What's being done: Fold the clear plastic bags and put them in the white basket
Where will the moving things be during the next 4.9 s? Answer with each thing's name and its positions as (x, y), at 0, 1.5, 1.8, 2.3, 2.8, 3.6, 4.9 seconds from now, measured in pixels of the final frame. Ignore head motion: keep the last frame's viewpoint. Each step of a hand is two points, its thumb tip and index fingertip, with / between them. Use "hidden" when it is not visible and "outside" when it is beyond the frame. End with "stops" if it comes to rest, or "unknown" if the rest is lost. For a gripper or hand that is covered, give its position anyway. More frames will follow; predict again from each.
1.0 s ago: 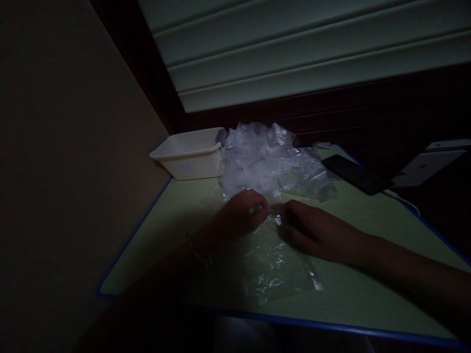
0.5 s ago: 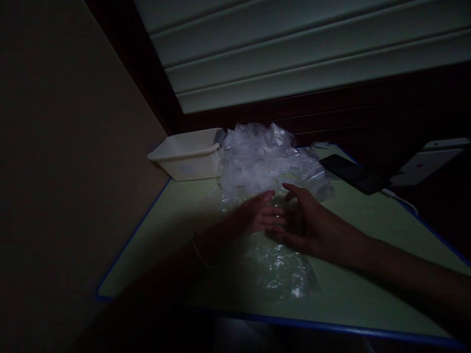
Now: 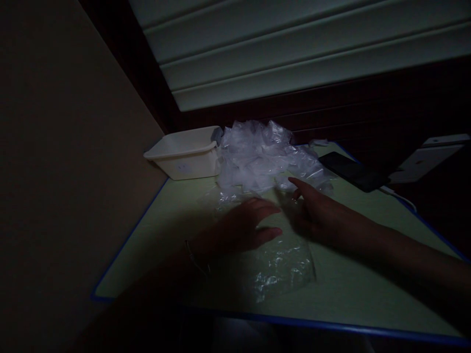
left hand: (281, 235)/(282, 212) (283, 268)/(283, 209) (278, 246)/(272, 197) (221, 198)/(207, 205) (220, 215)/(208, 218) (219, 213)/(218, 212) (252, 209)/(250, 202)
right hand: (299, 217)/(289, 179) (289, 236)/(292, 214) (292, 239)/(290, 215) (294, 246)/(293, 223) (297, 250)/(292, 229) (295, 247)/(293, 229) unknown

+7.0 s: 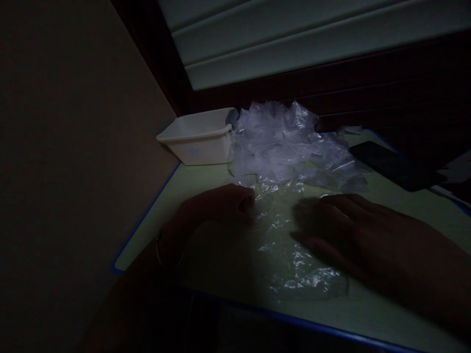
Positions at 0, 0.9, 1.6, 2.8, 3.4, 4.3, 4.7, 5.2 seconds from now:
left hand: (253, 223)/(250, 211) (247, 182)/(244, 185) (256, 195)/(250, 204) (262, 192)/(264, 195) (266, 186)/(268, 185) stops
right hand: (310, 245)/(301, 218) (301, 255)/(287, 227) (302, 255)/(290, 229) (302, 256)/(289, 229) (300, 256)/(288, 227) (302, 256)/(290, 231) (300, 255)/(289, 223) (297, 261)/(284, 215)

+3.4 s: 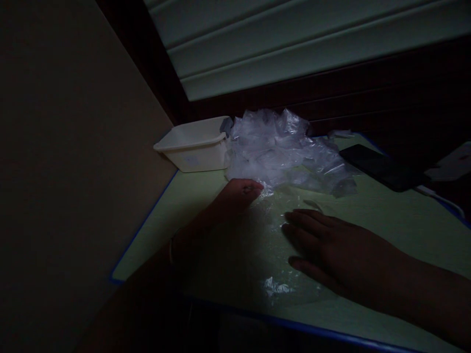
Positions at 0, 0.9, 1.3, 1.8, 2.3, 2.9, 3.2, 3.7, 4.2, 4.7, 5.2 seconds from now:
left hand: (261, 191)/(263, 190) (265, 195)/(262, 193) (265, 193)/(263, 192) (264, 193)/(263, 191) (266, 203)/(262, 206) (272, 226)/(274, 206) (276, 230)/(276, 217) (273, 225)/(270, 228) (278, 227)/(275, 223) (267, 217)/(271, 218) (267, 218)/(273, 217)
right hand: (295, 259)/(283, 231) (296, 260)/(285, 235) (294, 259)/(284, 227) (292, 264)/(279, 220) (292, 266)/(279, 222) (292, 264)/(279, 223) (292, 264)/(280, 224) (293, 264)/(281, 228) (292, 272)/(278, 237) (293, 266)/(279, 237) (335, 202)/(332, 202)

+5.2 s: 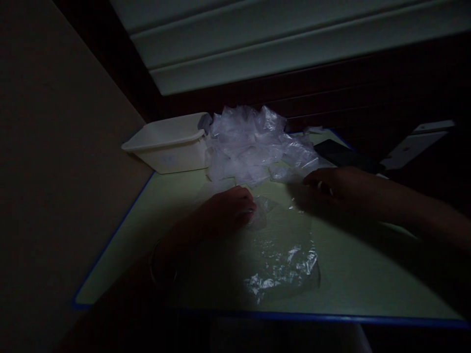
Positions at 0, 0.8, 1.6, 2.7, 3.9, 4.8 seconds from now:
clear plastic bag: (276, 243) (269, 243) (269, 240) (273, 245) (269, 246) (266, 247)
left hand: (251, 215)/(256, 213) (251, 215)/(256, 212) (252, 217)/(266, 212) (267, 251)/(273, 222) stops
right hand: (311, 193)/(309, 194) (288, 190)/(294, 200) (296, 203)/(295, 195) (284, 202)/(282, 192) (293, 242)/(293, 192) (299, 247)/(295, 197)

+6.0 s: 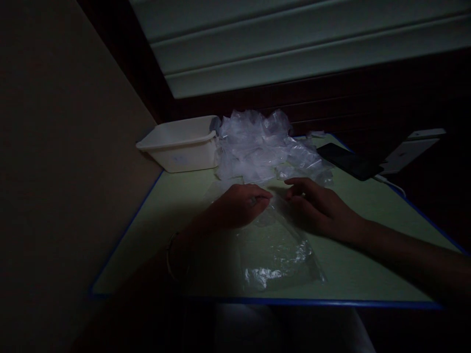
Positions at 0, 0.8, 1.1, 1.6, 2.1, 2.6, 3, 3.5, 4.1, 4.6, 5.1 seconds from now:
left hand: (268, 203)/(274, 200) (259, 203)/(262, 204) (265, 217)/(272, 215) (266, 217)/(278, 217) (267, 221)/(274, 221) (264, 221)/(273, 224) (265, 221)/(273, 223) (265, 215)/(276, 212) (252, 202)/(245, 204) (252, 202)/(251, 204) (266, 205)/(261, 190)
right hand: (294, 199)/(285, 185) (294, 222)/(275, 208) (301, 214)/(285, 205) (299, 223)/(285, 220) (307, 227)/(294, 226) (324, 248)/(302, 245) (320, 250)/(303, 249) (302, 220)/(291, 216) (300, 229)/(287, 224) (299, 229)/(287, 224) (300, 226)/(287, 216)

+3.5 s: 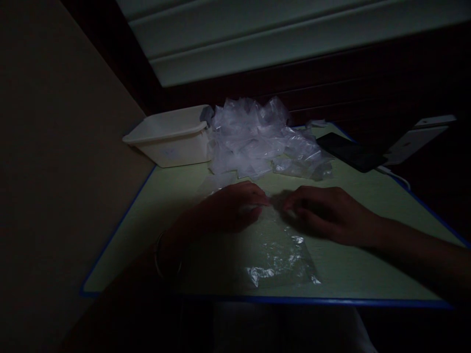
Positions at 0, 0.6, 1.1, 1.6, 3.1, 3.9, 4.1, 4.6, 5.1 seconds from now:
clear plastic bag: (274, 241) (272, 239) (272, 238) (273, 239) (278, 231) (279, 247) (283, 253) (281, 221) (277, 172)
left hand: (258, 210)/(270, 206) (246, 196)/(240, 198) (247, 196)/(245, 198) (261, 199)/(256, 183) (273, 197)/(269, 197) (279, 213)/(273, 195) (282, 226)/(278, 199) (273, 194)/(267, 188) (251, 177)/(252, 172)
right hand: (298, 215)/(286, 211) (295, 225)/(282, 220) (294, 225)/(282, 219) (295, 222)/(281, 211) (285, 196)/(291, 204) (287, 211)/(289, 218) (288, 224)/(293, 231) (291, 213)/(296, 221) (300, 177)/(302, 179)

